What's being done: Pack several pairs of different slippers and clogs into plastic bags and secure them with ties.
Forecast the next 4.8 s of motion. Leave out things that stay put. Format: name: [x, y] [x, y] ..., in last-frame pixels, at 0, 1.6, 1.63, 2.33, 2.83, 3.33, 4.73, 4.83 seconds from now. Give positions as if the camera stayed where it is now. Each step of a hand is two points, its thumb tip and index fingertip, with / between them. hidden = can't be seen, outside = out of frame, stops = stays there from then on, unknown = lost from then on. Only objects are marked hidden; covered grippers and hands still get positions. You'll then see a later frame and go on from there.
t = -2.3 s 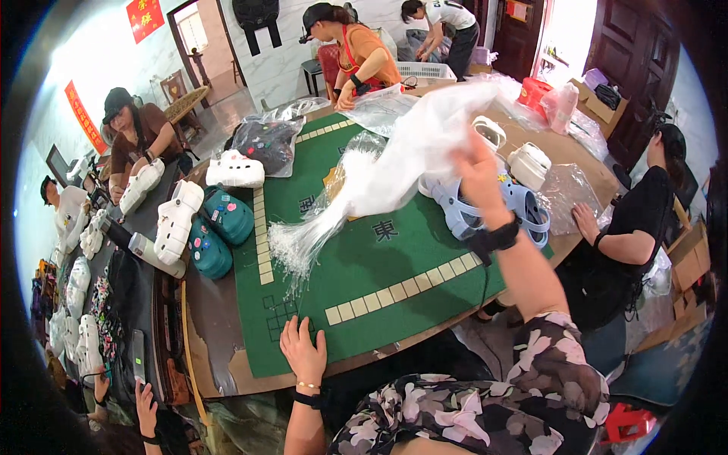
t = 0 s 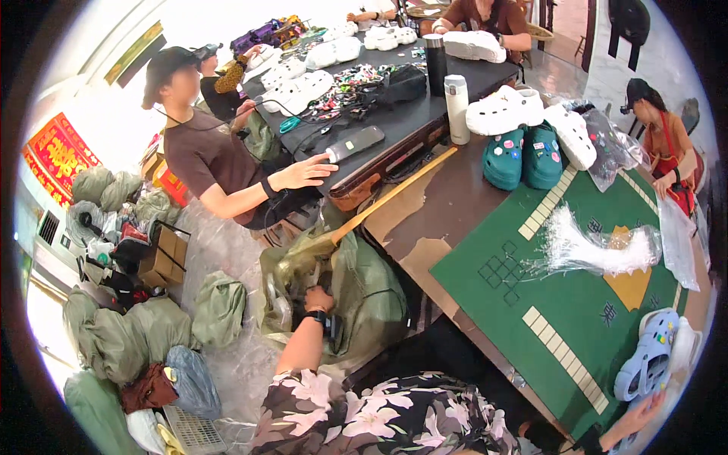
yellow slide slipper: hidden [316, 291] [314, 290] [544, 297] [535, 316] [516, 320] [522, 323] [525, 324]
yellow slide slipper with size sticker: hidden [339, 285] [340, 283] [575, 352] [544, 362] [512, 369] stops
black slide slipper with size sticker: hidden hidden hidden [505, 201] [505, 252] stops
clear plastic bag: hidden [321, 281] [321, 281] [566, 335] [543, 343] [520, 344] [513, 342] [512, 341]
clear plastic bag: hidden [274, 247] [272, 243] [494, 195] [504, 237] stops
left hand: [330, 293]/[320, 289] [299, 274]/[294, 274] [296, 273]/[292, 272] [550, 275]/[546, 265] [513, 313]/[530, 277] [492, 292]/[496, 282] [495, 357]/[517, 342] [504, 363]/[526, 339]
right hand: [650, 398]/[661, 389] [600, 380]/[605, 372] [599, 380]/[604, 372] [592, 371]/[598, 360] [586, 372]/[597, 363] [570, 361]/[568, 360] stops

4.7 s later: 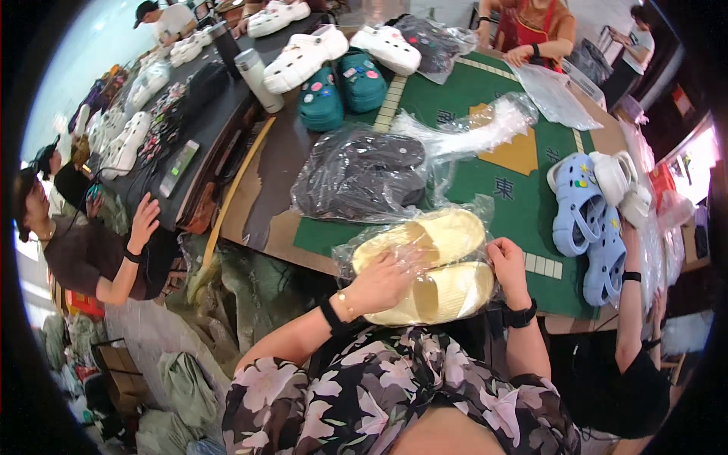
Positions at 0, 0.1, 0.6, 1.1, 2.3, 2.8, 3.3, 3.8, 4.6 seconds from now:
yellow slide slipper: [421, 241] [422, 241] [441, 232] [443, 242] stops
yellow slide slipper with size sticker: [432, 293] [433, 293] [443, 289] [408, 282] stops
black slide slipper with size sticker: [366, 191] [366, 191] [366, 191] [367, 180] [370, 156] [394, 225] [404, 211] [404, 205] [397, 205]
black slide slipper: [370, 155] [370, 155] [370, 155] [368, 147] [393, 131] [417, 158] [437, 182] [448, 188] [448, 188]
clear plastic bag: [419, 264] [419, 263] [512, 253] [619, 227] [659, 171] [599, 138] [641, 142] [689, 201] [650, 241]
clear plastic bag: [364, 174] [364, 174] [364, 174] [374, 167] [389, 138] [468, 173] [495, 176] [675, 233] [645, 268]
left hand: [410, 287]/[421, 263] [421, 288]/[429, 255] [428, 268]/[435, 257] [337, 194]/[342, 186] [414, 101]/[435, 89] [462, 211]/[483, 202] [435, 273]/[459, 276] [423, 261]/[442, 225] [401, 242]/[427, 209]
right hand: [488, 245]/[486, 250] [489, 246]/[487, 250] [578, 242]/[573, 244] [654, 296]/[655, 290] [634, 224]/[637, 216] [483, 229]/[500, 203] [596, 182]/[601, 177] [672, 269]/[670, 272] [648, 298]/[645, 302]

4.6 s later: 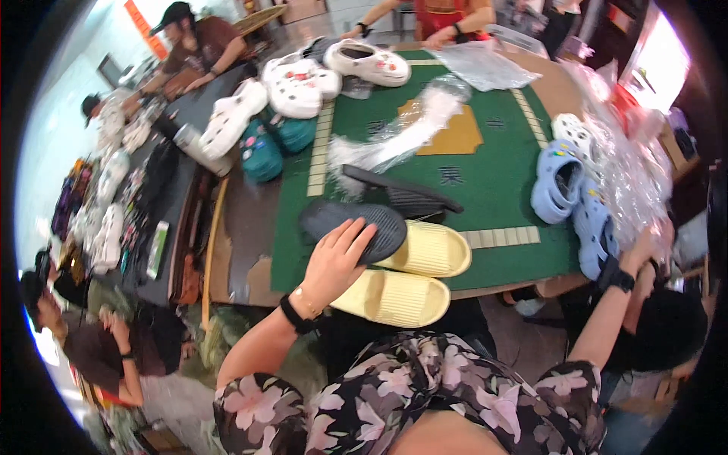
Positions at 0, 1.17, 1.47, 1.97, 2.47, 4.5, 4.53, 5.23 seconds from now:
yellow slide slipper: [416, 248] [416, 248] [416, 248] [416, 248] [395, 250] [377, 254] stops
yellow slide slipper with size sticker: [388, 296] [388, 296] [388, 296] [388, 296] [388, 301] [427, 254] stops
black slide slipper with size sticker: [353, 227] [203, 237] [221, 234] [243, 238] [231, 253] stops
black slide slipper: [403, 192] [225, 255] [249, 225] [259, 250] [243, 294] hidden hidden hidden
clear plastic bag: [626, 171] [614, 197] stops
thin white plastic tie: hidden hidden hidden hidden hidden [383, 270] [384, 275] [477, 280]
left hand: [361, 262]/[370, 225] [170, 197]/[174, 187] [189, 201]/[193, 200] [234, 214]/[224, 194] [386, 284]/[397, 263] [348, 299]/[342, 300] [356, 307]/[350, 309] [373, 288]/[376, 284]
right hand: [647, 225]/[646, 230] [616, 230]/[630, 219] [543, 228]/[545, 218] [467, 256]/[473, 239] [454, 260]/[453, 238] [430, 271]/[426, 253] [417, 277]/[411, 260] [456, 301]/[447, 308]

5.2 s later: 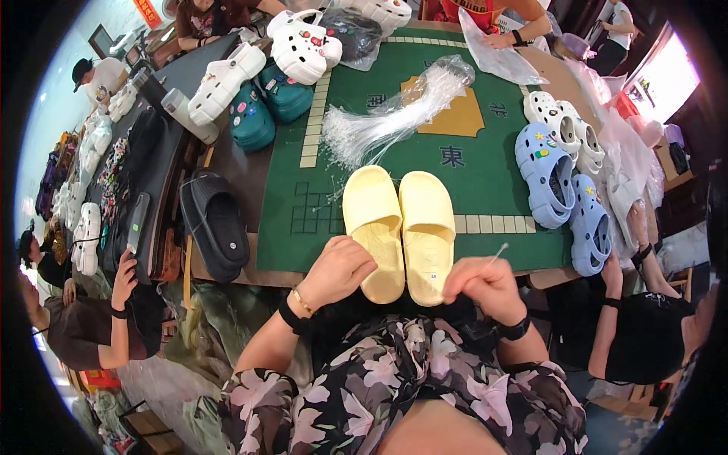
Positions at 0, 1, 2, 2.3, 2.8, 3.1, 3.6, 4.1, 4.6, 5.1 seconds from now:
thin white plastic tie: [483, 264] [415, 260] [405, 255] [401, 242] [391, 232] [382, 224] [380, 216] [393, 216] [420, 208] [429, 207]
left hand: [368, 266]/[371, 262] [385, 283]/[398, 279] [382, 288]/[392, 279] [378, 251]/[379, 249] [362, 222]/[361, 218] [340, 185]/[331, 196] [349, 186]/[342, 188] [375, 196]/[370, 196] [433, 185]/[437, 180] [419, 180]/[418, 177]
right hand: [460, 284]/[451, 292] [432, 261]/[433, 277] [444, 240]/[432, 231] [446, 257]/[438, 241] [433, 252]/[425, 232] [436, 263]/[429, 245] [416, 251]/[419, 229] [416, 245]/[420, 232] [411, 250]/[418, 239] [449, 243]/[447, 235]

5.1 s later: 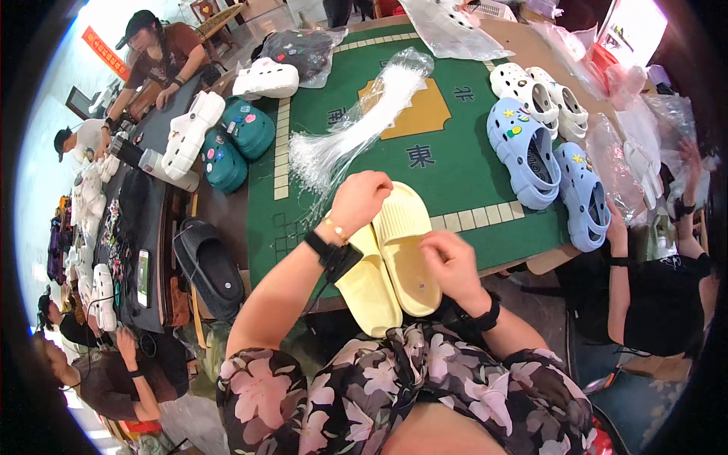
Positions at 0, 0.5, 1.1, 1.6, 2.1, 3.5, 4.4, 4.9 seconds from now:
yellow slide slipper: [364, 279] [364, 279] [364, 279] [364, 279] [360, 276] [513, 71] stops
yellow slide slipper with size sticker: [407, 247] [407, 247] [407, 247] [407, 247] [399, 256] [580, 117] [531, 145] [531, 145]
black slide slipper with size sticker: [208, 270] [208, 270] [208, 270] [208, 270] [208, 270] [282, 240] [427, 230] [420, 248]
black slide slipper: hidden hidden hidden hidden hidden [248, 224] [362, 247] [368, 255]
thin white plastic tie: [400, 216] [380, 212] [379, 211] [379, 211] [383, 209] hidden hidden hidden
left hand: [386, 190]/[386, 186] [377, 216]/[378, 211] [378, 216]/[372, 211] [377, 218]/[374, 208] [383, 217]/[371, 196] [275, 286]/[243, 252] [366, 286]/[349, 261] [359, 281]/[350, 263]
right hand: [427, 249]/[423, 242] [387, 214]/[383, 206] [387, 210]/[385, 206] [386, 213]/[386, 210] [391, 215]/[392, 212] [537, 126]/[548, 103] [460, 221]/[452, 190] [455, 243]/[437, 209]

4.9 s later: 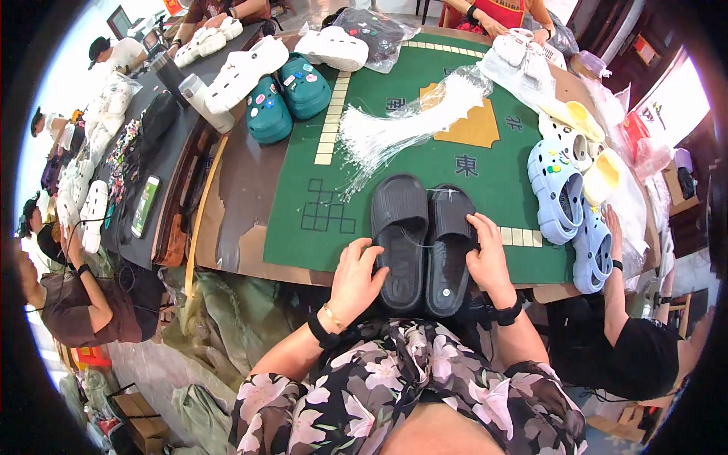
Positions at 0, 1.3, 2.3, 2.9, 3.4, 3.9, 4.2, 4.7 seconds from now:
thin white plastic tie: hidden [423, 240] [375, 275] [405, 295] [427, 286] [431, 282] [437, 254] [438, 256]
left hand: [382, 266]/[380, 246] [401, 249]/[404, 242] [345, 299]/[341, 297] [385, 279]/[384, 270] [394, 313]/[376, 315] [413, 323]/[396, 327] [411, 273]/[394, 283] [396, 273]/[383, 278]
right hand: [477, 253]/[471, 218] [437, 255]/[440, 252] [420, 275]/[414, 250] [434, 322]/[428, 327] [456, 270]/[455, 280] [453, 278]/[460, 286] [455, 274]/[461, 264] [438, 284]/[439, 261]

